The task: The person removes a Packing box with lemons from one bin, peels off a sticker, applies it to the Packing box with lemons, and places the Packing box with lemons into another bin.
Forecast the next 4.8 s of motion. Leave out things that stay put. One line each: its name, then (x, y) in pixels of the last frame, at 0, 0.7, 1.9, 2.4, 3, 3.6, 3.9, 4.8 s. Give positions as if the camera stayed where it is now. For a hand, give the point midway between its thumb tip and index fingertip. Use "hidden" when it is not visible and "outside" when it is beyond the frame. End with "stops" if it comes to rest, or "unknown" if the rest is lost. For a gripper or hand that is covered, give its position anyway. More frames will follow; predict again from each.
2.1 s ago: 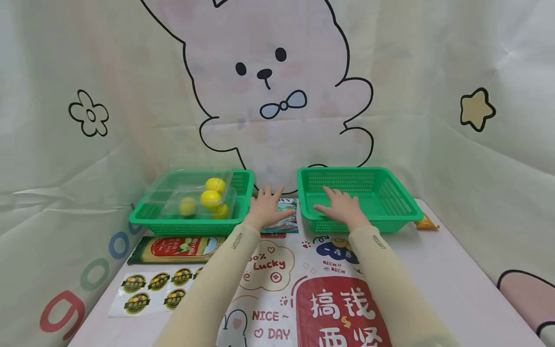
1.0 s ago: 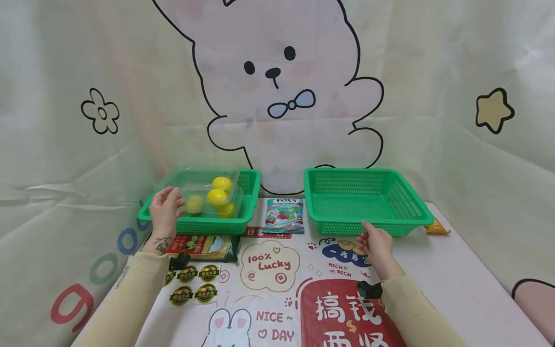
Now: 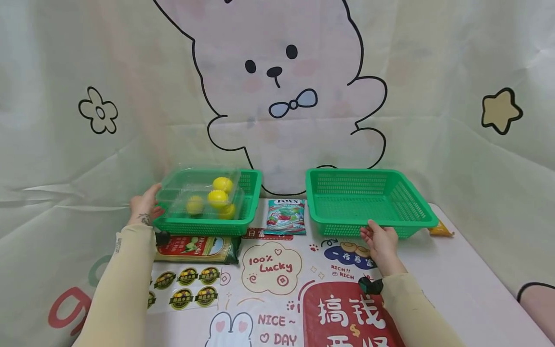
clear plastic box with two lemons: (199, 186) (200, 187) (244, 181) (274, 218) (286, 252) (284, 261) (284, 262) (291, 261)
left hand: (152, 191) (162, 187) (204, 190) (231, 227) (244, 260) (244, 272) (247, 272) (256, 261)
right hand: (378, 221) (378, 221) (378, 220) (378, 220) (379, 220) (360, 233) (337, 252) (333, 255)

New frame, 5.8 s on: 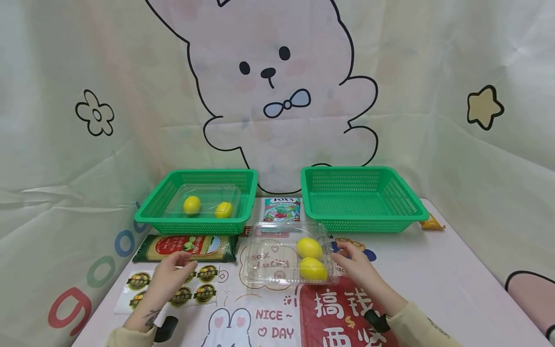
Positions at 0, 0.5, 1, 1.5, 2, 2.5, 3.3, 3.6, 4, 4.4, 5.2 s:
white sheet of stickers: (175, 289) (175, 289) (182, 276) (191, 258) (245, 269) (256, 296) (254, 298) (237, 278) (203, 279) (178, 278) (177, 285)
round black and gold sticker: (139, 280) (139, 280) (153, 262) (171, 237) (247, 255) (268, 279) (269, 278) (274, 265) (287, 259) stops
left hand: (196, 261) (144, 289) unknown
right hand: (338, 251) (340, 257) (343, 257) (349, 235) (277, 279) (271, 286) (273, 284) (284, 274) (296, 267) stops

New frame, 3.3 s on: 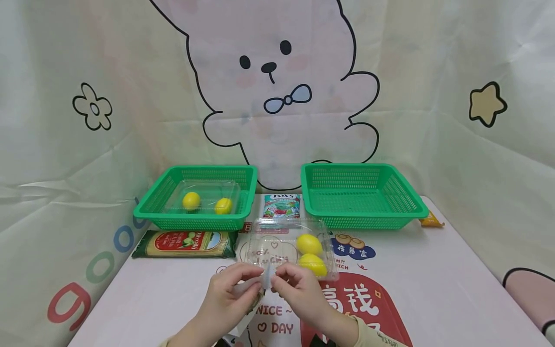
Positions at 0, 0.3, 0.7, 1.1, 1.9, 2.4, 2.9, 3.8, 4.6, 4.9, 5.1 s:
white sheet of stickers: (256, 297) (238, 276) (203, 276) (178, 274) (177, 281) stops
round black and gold sticker: (270, 276) (275, 263) (287, 256) (289, 254) (288, 255) (277, 259) (279, 248) (288, 239) stops
left hand: (266, 281) (232, 259) (164, 247) (135, 265) (253, 271) (276, 255) (278, 242) (292, 257) (299, 260) stops
right hand: (273, 281) (285, 271) (296, 264) (299, 263) (297, 266) (282, 270) (287, 256) (297, 243) (289, 249) stops

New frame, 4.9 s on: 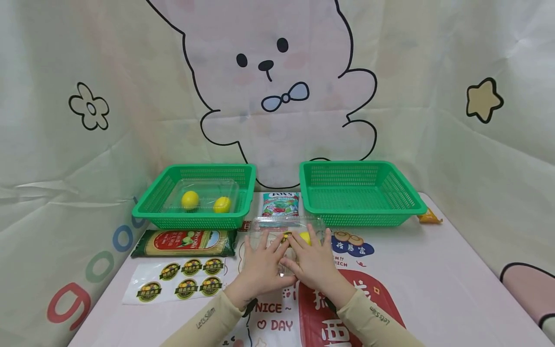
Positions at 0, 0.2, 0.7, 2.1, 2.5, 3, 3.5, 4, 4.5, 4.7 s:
clear plastic box with two lemons: (286, 245) (286, 245) (286, 245) (286, 247) (284, 248) (285, 242) (281, 231) (276, 234) (278, 244) (285, 252)
round black and gold sticker: (287, 238) (288, 238) (287, 238) (289, 239) (285, 239) (287, 231) (284, 220) (278, 223) (278, 231) (286, 241)
left hand: (299, 259) (297, 260) (295, 260) (254, 252) (247, 251) (237, 239) (250, 246) (253, 246) (253, 245) (257, 247)
right hand: (287, 249) (290, 249) (291, 251) (329, 248) (327, 249) (328, 247) (323, 246) (312, 253) (334, 247) (335, 248)

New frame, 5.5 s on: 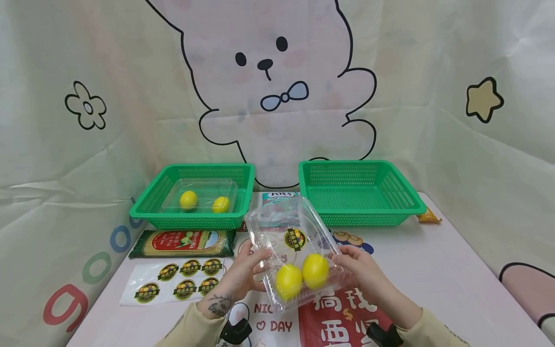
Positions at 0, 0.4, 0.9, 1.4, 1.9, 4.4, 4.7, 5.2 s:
clear plastic box with two lemons: (293, 251) (303, 231) (320, 203) (338, 181) (339, 171) hidden (336, 189) (338, 189)
round black and gold sticker: (295, 239) (304, 219) (321, 193) (337, 168) (338, 159) hidden (336, 183) (337, 183)
left hand: (268, 242) (267, 228) (285, 208) (301, 204) (308, 203) stops
right hand: (336, 254) (344, 238) (358, 216) (374, 186) (374, 174) unknown

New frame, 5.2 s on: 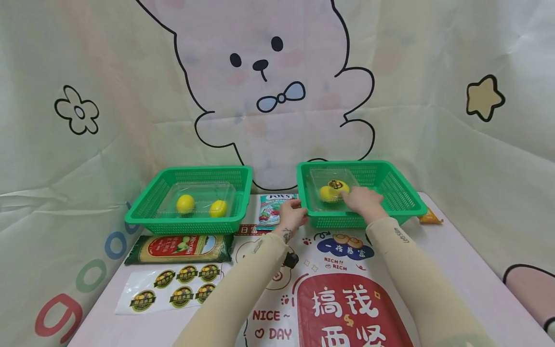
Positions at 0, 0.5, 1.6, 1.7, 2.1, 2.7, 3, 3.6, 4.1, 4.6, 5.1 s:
left hand: (308, 206) (302, 221) (213, 222) (205, 215) (169, 193) (157, 192) (168, 190) (175, 201) (179, 206) (175, 204) (171, 197)
right hand: (351, 192) (323, 207) (343, 214) stops

